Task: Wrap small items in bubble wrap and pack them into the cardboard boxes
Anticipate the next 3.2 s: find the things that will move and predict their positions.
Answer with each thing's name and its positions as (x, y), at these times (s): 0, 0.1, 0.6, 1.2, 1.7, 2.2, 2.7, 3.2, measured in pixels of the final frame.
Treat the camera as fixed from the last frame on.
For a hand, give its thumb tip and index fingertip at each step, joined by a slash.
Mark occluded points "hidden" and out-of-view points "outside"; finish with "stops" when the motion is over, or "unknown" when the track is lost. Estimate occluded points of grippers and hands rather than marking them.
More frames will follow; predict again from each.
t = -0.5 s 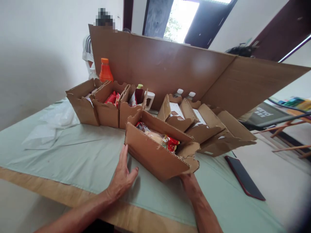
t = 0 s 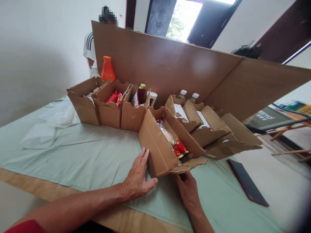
cardboard box with red and yellow snack bag: (168, 145) (167, 144) (168, 144) (157, 125) (160, 115) (158, 107) stops
cardboard box with maroon and white pouch: (134, 109) (134, 109) (134, 109) (134, 109) (134, 109) (134, 109) (131, 118) (175, 140)
left hand: (153, 179)/(148, 150) (151, 177)/(147, 150) (145, 178)/(148, 151) (133, 144)/(133, 138) (136, 151)/(138, 142) (128, 137)/(129, 134) (106, 134)/(105, 129) (109, 166)/(104, 147)
right hand: (171, 169)/(172, 168) (169, 168)/(171, 168) (169, 171)/(170, 172) (152, 153)/(151, 153) (148, 142)/(147, 136) (142, 122)/(147, 111) (136, 127)/(133, 128) (197, 216)/(213, 189)

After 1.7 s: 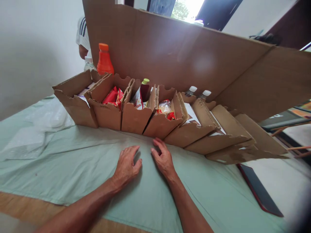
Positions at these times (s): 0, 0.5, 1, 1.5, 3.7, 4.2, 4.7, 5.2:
cardboard box with red and yellow snack bag: (165, 116) (166, 110) stops
cardboard box with maroon and white pouch: (138, 111) (138, 111) (132, 123) (185, 149) stops
bubble wrap sheet: hidden hidden hidden hidden (70, 151) (157, 228) outside outside
left hand: (139, 160)/(140, 148) (130, 146)/(130, 140) (102, 146)/(102, 137) (107, 188)/(101, 159) (42, 159)/(53, 161) (135, 226)/(126, 215) outside/(133, 198) (123, 220)/(120, 200)
right hand: (152, 149)/(150, 141) (147, 129)/(152, 114) (140, 138)/(137, 139) outside/(239, 221) unknown

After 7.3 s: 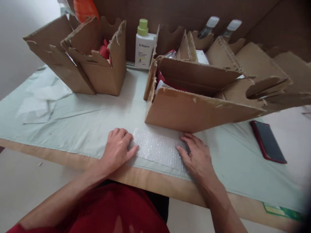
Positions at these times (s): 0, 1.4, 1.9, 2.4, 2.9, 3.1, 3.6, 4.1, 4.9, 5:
bubble wrap sheet: (156, 150) (126, 141) (128, 138) (126, 140) (128, 138) (128, 139) (127, 143) (130, 152) outside (260, 67)
left hand: (134, 144)/(132, 142) (112, 172)/(121, 160) (115, 151)/(118, 139) (115, 159)/(120, 149) (120, 144)/(123, 137) (120, 151)/(122, 142) (118, 143)/(119, 134) (125, 153)/(122, 131) (183, 102)/(189, 83) (183, 102)/(184, 89)
right hand: (180, 145)/(180, 141) (139, 162)/(135, 163) (141, 162)/(136, 156) (133, 158)/(128, 155) (136, 156)/(131, 151) (135, 153)/(130, 149) (135, 152)/(132, 145) (138, 160)/(138, 147) outside (282, 71)/(267, 68)

